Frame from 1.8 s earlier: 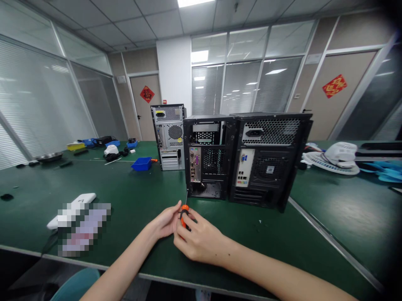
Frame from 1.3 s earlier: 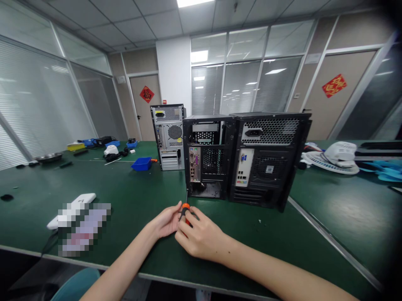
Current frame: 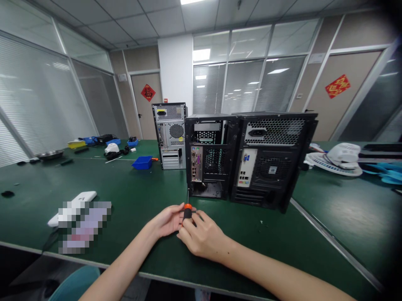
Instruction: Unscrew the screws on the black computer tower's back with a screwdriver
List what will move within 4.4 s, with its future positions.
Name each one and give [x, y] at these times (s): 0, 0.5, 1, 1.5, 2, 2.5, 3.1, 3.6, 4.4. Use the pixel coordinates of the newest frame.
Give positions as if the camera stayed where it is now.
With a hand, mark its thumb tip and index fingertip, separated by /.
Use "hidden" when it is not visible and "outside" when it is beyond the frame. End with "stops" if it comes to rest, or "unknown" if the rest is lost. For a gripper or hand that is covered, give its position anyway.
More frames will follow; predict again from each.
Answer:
right hand: [180, 231]/[186, 231] [177, 234]/[186, 231] [177, 233]/[187, 230] [177, 238]/[185, 228] [178, 244]/[180, 235] [178, 247]/[173, 238] stops

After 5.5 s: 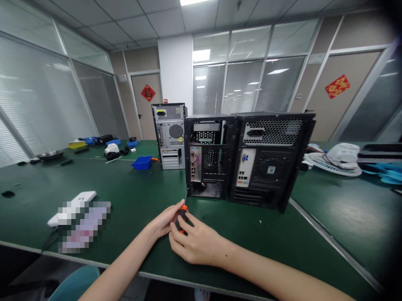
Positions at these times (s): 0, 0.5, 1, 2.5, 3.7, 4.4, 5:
left hand: [185, 200]/[184, 211] [182, 198]/[190, 210] [182, 200]/[191, 210] [185, 202]/[192, 208] [187, 209]/[193, 207] stops
right hand: [176, 243]/[171, 235] [176, 241]/[174, 235] [176, 240]/[175, 234] [180, 233]/[183, 235] [179, 230]/[183, 232] [176, 235]/[180, 229] [178, 237]/[179, 233]

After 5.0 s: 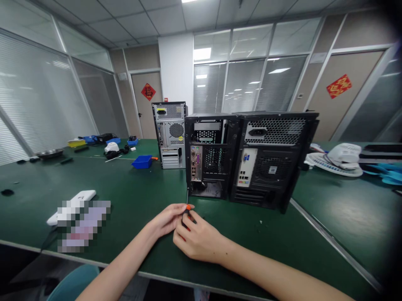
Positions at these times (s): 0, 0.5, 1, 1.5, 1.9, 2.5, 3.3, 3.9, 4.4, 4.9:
right hand: [178, 237]/[179, 233] [178, 238]/[177, 232] [179, 234]/[177, 228] [178, 235]/[177, 229] [179, 234]/[178, 229] [180, 232]/[180, 231] [175, 235]/[181, 224] [175, 238]/[182, 222] [179, 235]/[176, 225] [179, 234]/[177, 226]

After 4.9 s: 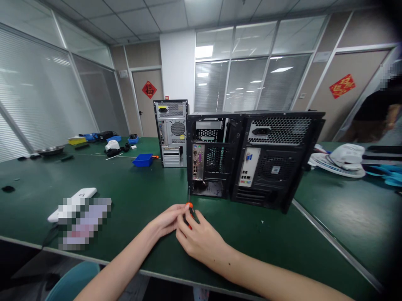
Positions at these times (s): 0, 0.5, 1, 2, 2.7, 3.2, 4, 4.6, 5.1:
right hand: [181, 233]/[179, 225] [180, 234]/[177, 226] [181, 234]/[179, 225] [185, 227]/[183, 220] [190, 223]/[187, 220] [193, 219]/[190, 218] [181, 225]/[194, 219] [176, 230]/[192, 216] [175, 239]/[183, 215]

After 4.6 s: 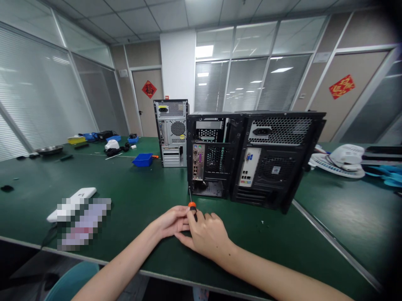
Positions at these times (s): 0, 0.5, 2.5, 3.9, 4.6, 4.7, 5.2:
right hand: [176, 230]/[192, 216] [175, 239]/[183, 215] [181, 242]/[175, 232] [180, 235]/[178, 230] [181, 235]/[181, 233] stops

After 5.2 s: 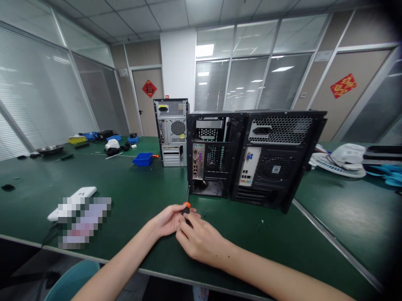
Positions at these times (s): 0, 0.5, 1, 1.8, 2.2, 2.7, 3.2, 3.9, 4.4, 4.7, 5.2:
right hand: [182, 233]/[181, 230] [182, 233]/[181, 231] [182, 232]/[182, 232] [179, 232]/[183, 231] [181, 231]/[179, 227] [181, 235]/[177, 225] stops

